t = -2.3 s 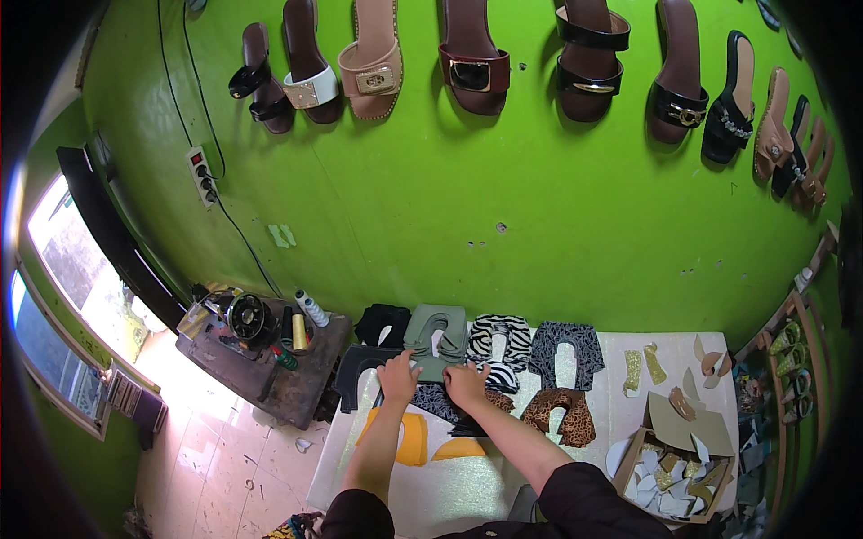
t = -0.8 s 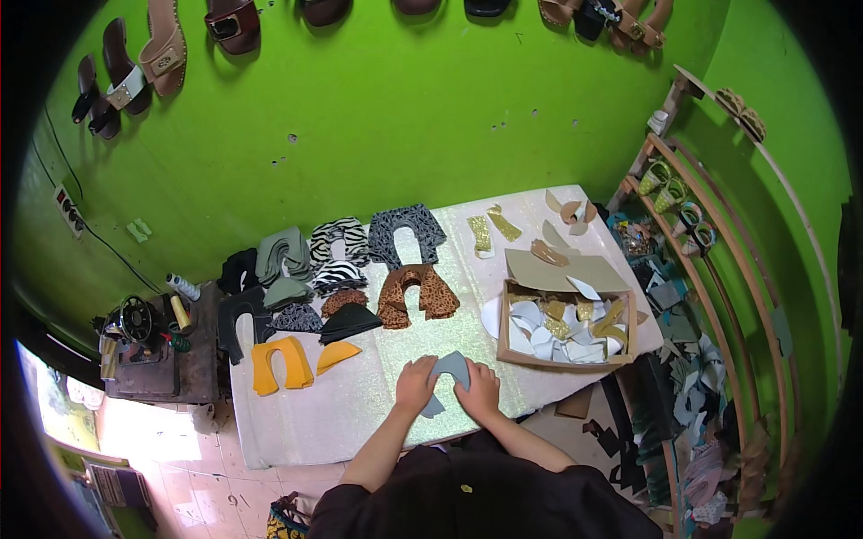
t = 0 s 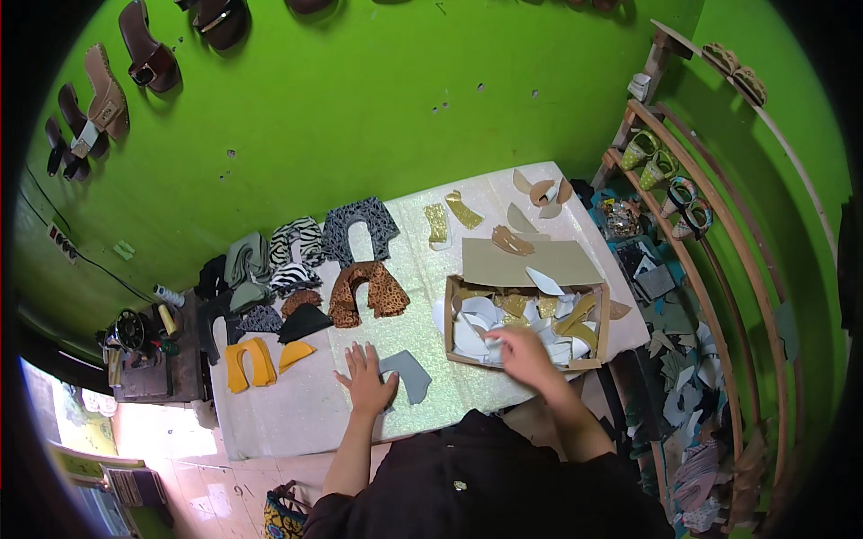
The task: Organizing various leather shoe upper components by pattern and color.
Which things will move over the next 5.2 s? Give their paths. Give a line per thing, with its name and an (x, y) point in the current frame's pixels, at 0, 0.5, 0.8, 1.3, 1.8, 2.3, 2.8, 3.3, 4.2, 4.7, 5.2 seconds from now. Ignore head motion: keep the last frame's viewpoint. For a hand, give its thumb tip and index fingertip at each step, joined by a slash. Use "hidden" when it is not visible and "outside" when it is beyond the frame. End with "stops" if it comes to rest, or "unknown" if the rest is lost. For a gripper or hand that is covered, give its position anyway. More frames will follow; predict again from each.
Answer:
grey U-shaped leather upper: hidden hidden (541, 316) (501, 309) (466, 332) (366, 369) (387, 366) (385, 362) (395, 358) stops
white leaf-shaped leather piece: (543, 282) (543, 282) (543, 282) (543, 282) (543, 282) (543, 282) (543, 282) (543, 282) (543, 282) (543, 282) (535, 320)
left hand: (395, 376)/(369, 346) (419, 366)/(404, 338) (447, 353)/(442, 330) (494, 324)/(492, 321) (453, 337)/(450, 335) (352, 378)/(353, 383) (368, 379)/(349, 367) (387, 372)/(377, 360) (463, 358)/(463, 332) (487, 372)/(490, 355) (483, 358)/(484, 338)
right hand: (504, 349)/(488, 334) (558, 335)/(548, 323) (549, 329)/(550, 324) (536, 299)/(526, 302) (496, 349)/(501, 293) (404, 368)/(413, 375) (416, 374)/(417, 354) (399, 369)/(392, 347) (529, 328)/(535, 325) (561, 301)/(565, 299) (557, 321)/(550, 314)

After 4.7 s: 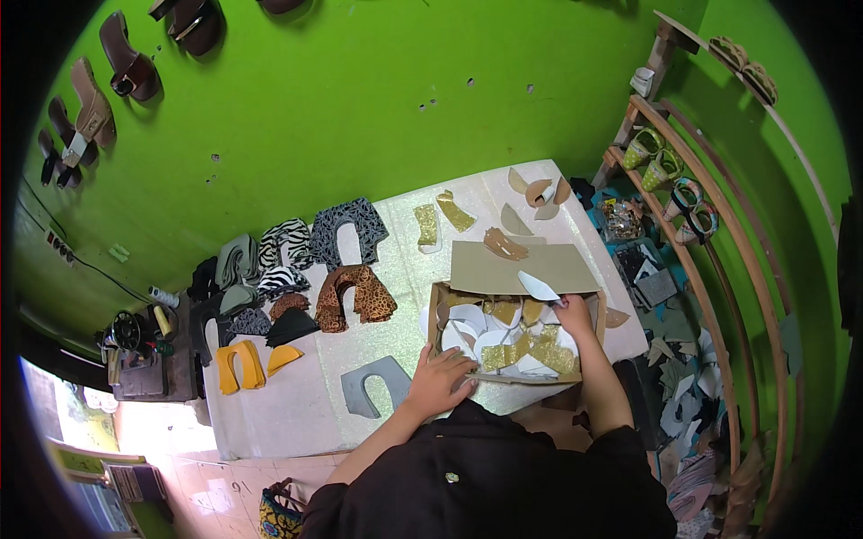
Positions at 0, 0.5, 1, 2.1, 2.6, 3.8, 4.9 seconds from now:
grey U-shaped leather upper: hidden (501, 328) (506, 333) (324, 396) (357, 376) (362, 373) (364, 387)
white leaf-shaped leather piece: (537, 287) (520, 331) hidden hidden hidden hidden hidden
left hand: (472, 382)/(475, 364) (466, 369)/(467, 348) (507, 353)/(496, 309) (347, 406)/(340, 400) (358, 376)/(345, 368) (366, 382)/(360, 366) (378, 370)/(366, 344)
right hand: (553, 306)/(557, 303) (544, 331)/(536, 324) (530, 318)/(531, 316) (368, 383)/(357, 370) (398, 368)/(392, 363) (393, 374)/(391, 370) (484, 359)/(474, 345)

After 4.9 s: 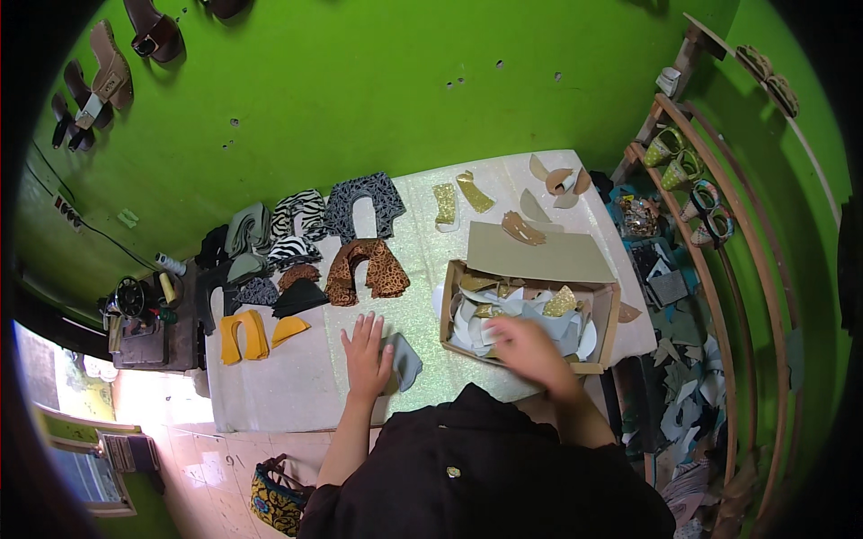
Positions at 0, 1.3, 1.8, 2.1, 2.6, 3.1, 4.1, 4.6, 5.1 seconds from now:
grey U-shaped leather upper: hidden (554, 339) (601, 304) (514, 288) (393, 364) (343, 352) (361, 346) (371, 349) (371, 349)
left hand: (390, 346)/(380, 318) (549, 334)/(566, 307) (516, 332)/(522, 325) (504, 269)/(514, 244) (415, 373)/(413, 327) (344, 349)/(346, 354) (363, 360)/(350, 343) (384, 366)/(374, 344) (436, 342)/(442, 320)
right hand: (500, 344)/(491, 328) (565, 330)/(568, 324) (617, 300)/(616, 289) (570, 313)/(547, 308) (426, 329)/(416, 315) (385, 326)/(387, 324) (400, 348)/(397, 330) (390, 365)/(389, 337) (529, 320)/(523, 308)

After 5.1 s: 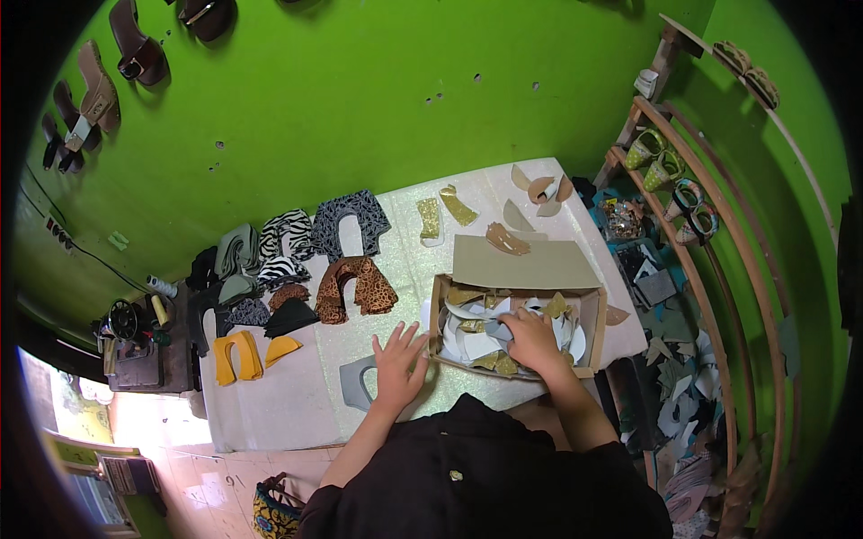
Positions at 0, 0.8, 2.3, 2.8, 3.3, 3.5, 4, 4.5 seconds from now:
grey U-shaped leather upper: (499, 327) (398, 401) (362, 368) (350, 376) stops
grey U-shaped leather upper: hidden (514, 343) (514, 343) (514, 343) (511, 342) (520, 327) (523, 299) (498, 325)
left hand: (424, 356)/(428, 334) (394, 402)/(380, 351) (350, 377)/(345, 380) (370, 377)/(361, 360) (401, 351)/(401, 340) (401, 357)/(402, 344) (448, 347)/(448, 334) (445, 349)/(446, 339)
right hand: (513, 329)/(507, 317) (394, 390)/(369, 381) (393, 366)/(406, 372) (391, 387)/(386, 365) (520, 357)/(523, 338) (526, 342)/(528, 331) (530, 303)/(523, 290) (523, 295)/(537, 256)

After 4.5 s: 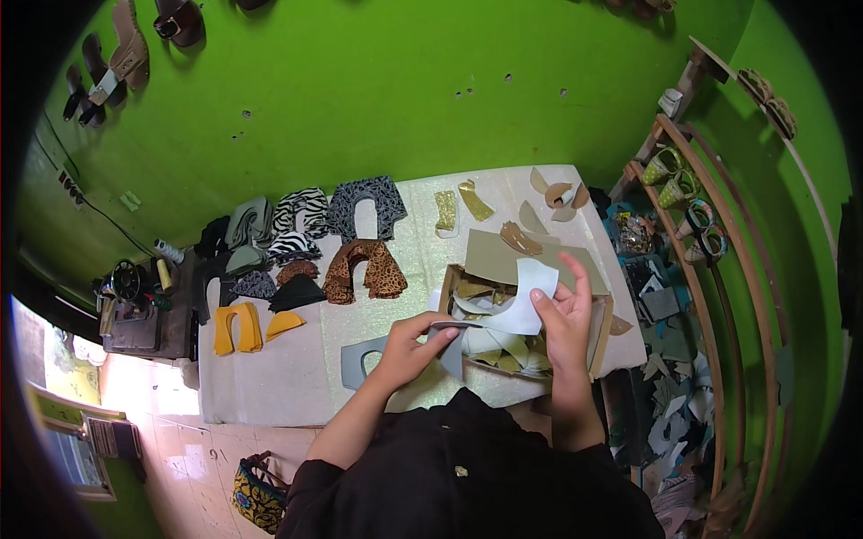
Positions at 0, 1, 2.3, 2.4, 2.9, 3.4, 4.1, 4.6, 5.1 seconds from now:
grey U-shaped leather upper: (512, 313) (378, 354) (370, 348) stops
left hand: (454, 336)/(455, 327) (343, 359)/(348, 365) (379, 370)/(372, 346) (379, 365)/(374, 343) (411, 363)/(416, 341) (450, 364)/(459, 341) (450, 370)/(459, 349) (449, 361)/(457, 343) (476, 358)/(467, 357)
right hand: (536, 290)/(554, 254) (417, 351)/(422, 357) (389, 367)/(389, 344) (389, 367)/(391, 358) (491, 354)/(502, 334) (550, 316)/(568, 300) (552, 339)/(555, 316) (523, 314)/(525, 301) (524, 334)/(524, 328)

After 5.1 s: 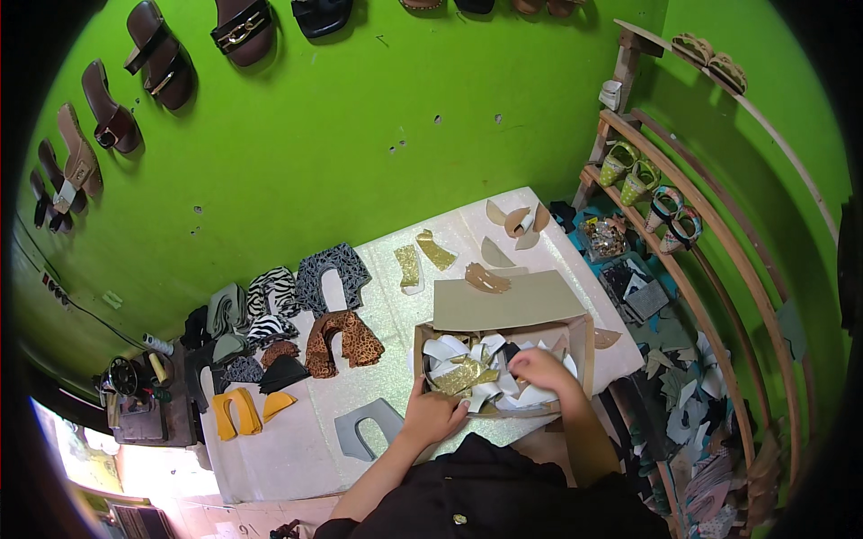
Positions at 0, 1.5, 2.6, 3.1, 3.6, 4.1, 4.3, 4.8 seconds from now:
yellow triangular leather piece: hidden (486, 398) (436, 401) (284, 405) (279, 402) stops
left hand: (464, 407)/(456, 406) (456, 376)/(471, 348) (435, 410)/(425, 375) (299, 410)/(279, 394) (293, 414)/(269, 396) (300, 412)/(278, 397) (362, 423)/(341, 401) (367, 416)/(356, 401)
right hand: (508, 371)/(508, 364) (537, 365)/(529, 338) (434, 401)/(439, 395) (397, 414)/(392, 401) (421, 395)/(418, 383) (421, 397)/(417, 387) (412, 413)/(408, 402) (427, 419)/(422, 407)

